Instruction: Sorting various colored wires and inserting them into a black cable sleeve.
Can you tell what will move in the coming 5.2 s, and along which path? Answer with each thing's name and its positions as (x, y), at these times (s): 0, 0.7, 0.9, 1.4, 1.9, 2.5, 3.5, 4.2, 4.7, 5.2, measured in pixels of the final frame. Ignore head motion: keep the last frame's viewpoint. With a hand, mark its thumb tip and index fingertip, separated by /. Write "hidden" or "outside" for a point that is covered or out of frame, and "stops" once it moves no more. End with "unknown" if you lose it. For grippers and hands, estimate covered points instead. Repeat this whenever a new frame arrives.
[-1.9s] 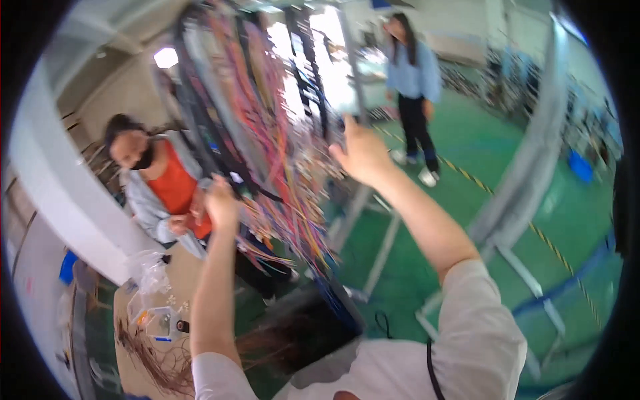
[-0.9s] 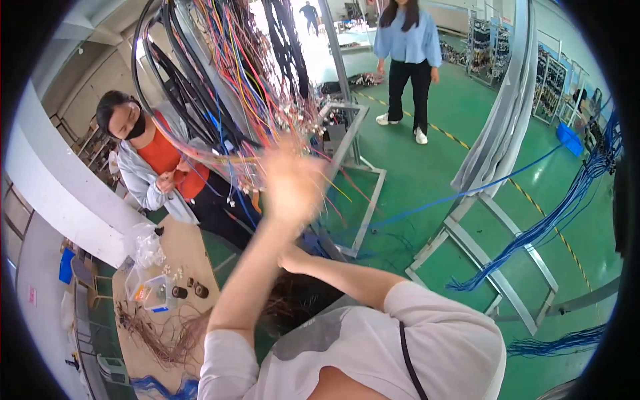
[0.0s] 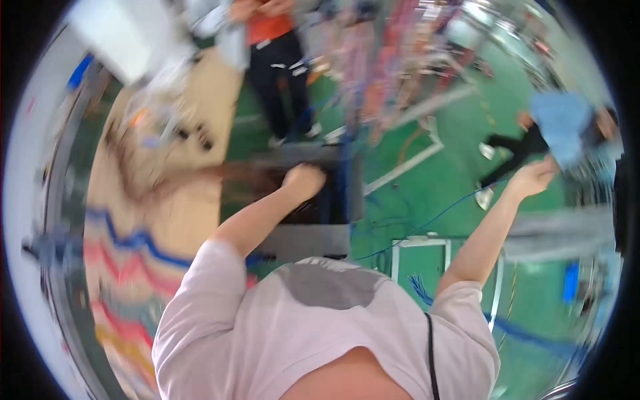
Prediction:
bunch of mixed-color wires: hidden hidden hidden (245, 187) (230, 221) (250, 363) (188, 286) (216, 301) (213, 280) (202, 236)
left hand: (320, 181)/(317, 181) (250, 293)/(251, 291) (243, 296)/(244, 294) (248, 312)/(250, 311) (248, 237)/(255, 233) (263, 365)/(269, 361) (196, 311)/(198, 303) (243, 339)/(252, 336) (219, 358)/(222, 350) (207, 318)/(212, 309)
right hand: (542, 175)/(544, 173) (290, 176)/(267, 188) (226, 198)/(214, 210) (252, 192)/(256, 190) (188, 189)/(187, 192) (222, 243)/(221, 239) (167, 265)/(167, 272) (188, 242)/(185, 241) (238, 240)/(239, 238) (212, 233)/(216, 238)

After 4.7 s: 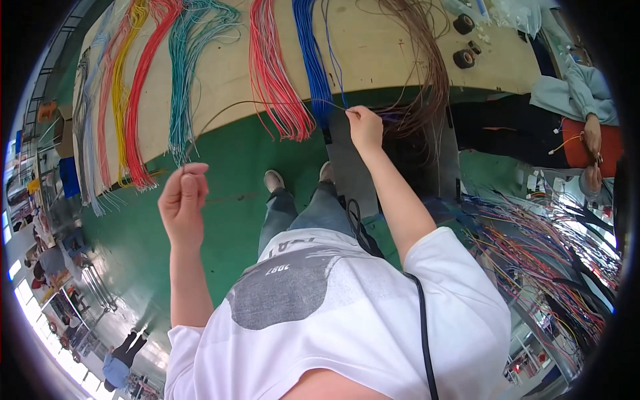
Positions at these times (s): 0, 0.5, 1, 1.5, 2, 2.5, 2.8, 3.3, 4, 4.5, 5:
bunch of mixed-color wires: (300, 103) (371, 82) (306, 84) (337, 121) (334, 118) (276, 134) (227, 116) (231, 109) (189, 118) (162, 128) (153, 137)
left hand: (195, 172)/(208, 168) (248, 124)/(262, 122) (304, 94)/(317, 105) (305, 160)/(318, 172) (291, 156)/(301, 156) (254, 123)/(261, 132) (205, 119)/(220, 123) (188, 142)/(198, 144) (182, 150)/(189, 155) (155, 158)/(162, 167) (148, 153)/(155, 163)
right hand: (351, 112)/(352, 110) (368, 88)/(362, 95) (372, 84)/(366, 78) (354, 89)/(338, 92) (322, 123)/(314, 124) (271, 139)/(267, 144) (221, 118)/(213, 124) (223, 105)/(228, 110) (182, 117)/(183, 128) (163, 116)/(162, 128) (148, 131)/(149, 140)

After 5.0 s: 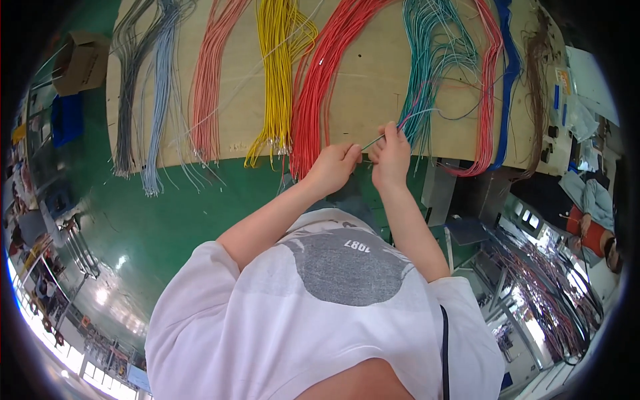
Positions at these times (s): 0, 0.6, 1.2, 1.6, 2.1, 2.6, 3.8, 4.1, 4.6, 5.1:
bunch of mixed-color wires: (385, 134) (397, 110) (368, 115) (369, 110) (326, 109) (363, 83) (329, 163) (323, 161) (348, 101) (288, 121)
left hand: (360, 147)/(357, 160) (322, 59)/(315, 61) (288, 65)/(285, 63) (284, 42)/(281, 47) (311, 43)/(313, 48) (277, 137)/(279, 136) (306, 69)/(316, 71) (299, 35)/(310, 37) (205, 113)/(201, 110) (206, 83)/(203, 85)
right hand: (386, 124)/(376, 134) (391, 108)/(379, 111) (362, 111)/(356, 123) (365, 107)/(359, 121) (317, 103)/(304, 114) (362, 73)/(344, 71) (309, 175)/(308, 188) (308, 167)/(311, 184) (373, 86)/(377, 116) (285, 120)/(277, 134)

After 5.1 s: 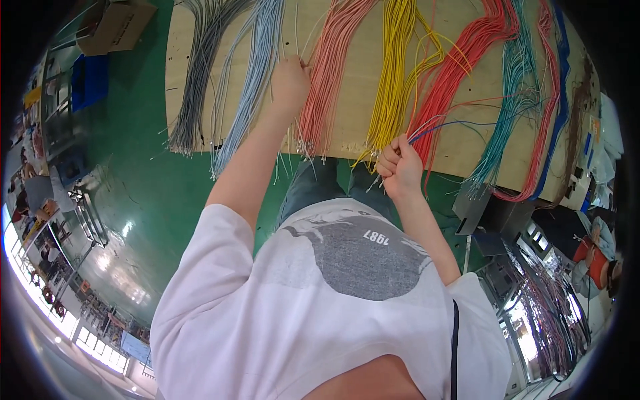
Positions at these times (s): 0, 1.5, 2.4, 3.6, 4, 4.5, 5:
bunch of mixed-color wires: (410, 138) (407, 127) (439, 164) (459, 168) (452, 150) (465, 168) (471, 314)
left hand: (309, 67)/(302, 67) (186, 89)/(183, 92) (440, 136)/(444, 151) (463, 152)/(462, 155) (455, 135)/(457, 141) (480, 181)/(476, 169) (471, 316)/(466, 310)
right hand: (404, 135)/(398, 147) (402, 126)/(399, 145) (433, 172)/(427, 192) (453, 178)/(445, 193) (446, 167)/(431, 170) (462, 189)/(450, 189) (466, 324)/(461, 323)

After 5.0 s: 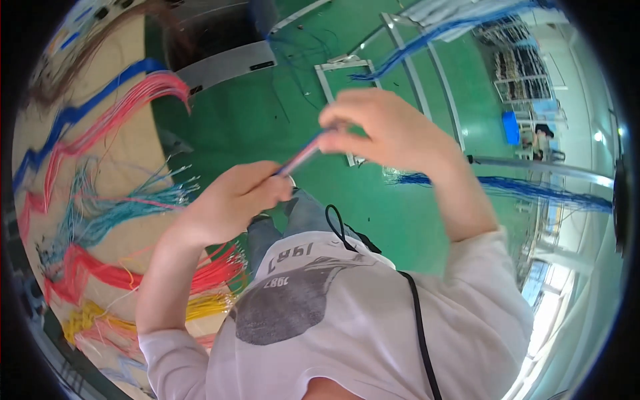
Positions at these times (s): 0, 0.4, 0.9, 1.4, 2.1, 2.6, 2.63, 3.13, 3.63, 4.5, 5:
bunch of mixed-color wires: (295, 163) (275, 162) (245, 151) (243, 115) (208, 87) (187, 82) (182, 84) (197, 80) (201, 37) (232, 27) (214, 50)
long blue wire: hidden hidden hidden (392, 78) (217, 61) hidden hidden hidden hidden hidden hidden
left hand: (290, 188)/(287, 200) (279, 171)/(278, 183) (255, 152)/(255, 158) (245, 104)/(253, 104) (211, 79)/(218, 81) (184, 83)/(194, 79) (182, 84)/(192, 81) (197, 77)/(209, 74) (204, 32)/(215, 34) (250, 21)/(255, 32) (228, 46)/(192, 39)
right hand: (324, 149)/(332, 140) (279, 133)/(279, 123) (412, 50)/(411, 51) (277, 100)/(278, 103) (248, 88)/(248, 92) (278, 63)/(284, 69) (267, 62)/(272, 67) (245, 58)/(249, 56) (202, 3)/(184, 9) (237, 4)/(217, 9) (224, 35)/(212, 32)

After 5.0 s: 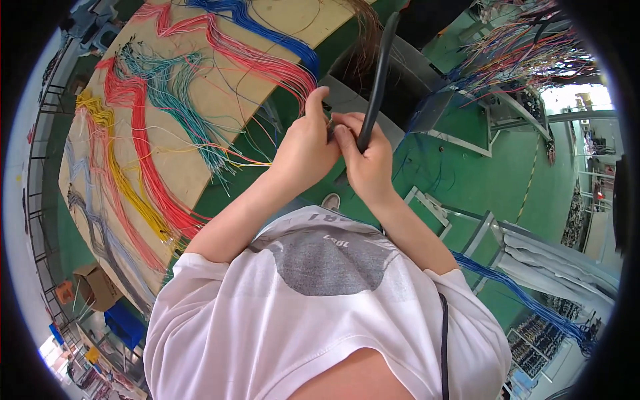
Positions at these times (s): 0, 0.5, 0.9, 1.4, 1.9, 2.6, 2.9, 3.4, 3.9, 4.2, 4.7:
bunch of mixed-color wires: (328, 130) (323, 106) (328, 93) (316, 81) (322, 89) (333, 105) (328, 128) (317, 128) (315, 109) (318, 113) (327, 114)
black cable sleeve: (380, 75) (370, 44) (387, 34) (442, 52) (448, 95) (436, 111) (418, 86) (401, 74) (430, 110) (442, 114) (428, 109)
left hand: (340, 138)/(329, 101) (321, 111)/(334, 80) (327, 98)/(334, 110) (314, 86)/(315, 105) (319, 96)/(322, 109) (330, 116)/(335, 96) (328, 130)/(333, 139) (322, 134)/(317, 145) (320, 118)/(318, 115) (321, 122)/(324, 111) (327, 125)/(330, 109)
right hand: (343, 130)/(342, 115) (333, 101)/(330, 97) (343, 82)/(338, 78) (432, 64)/(402, 76) (402, 80)/(395, 79) (416, 86)/(395, 84) (400, 83)/(389, 97) (381, 78)/(376, 95) (391, 88)/(376, 92) (392, 92)/(381, 95) (395, 94)/(381, 97)

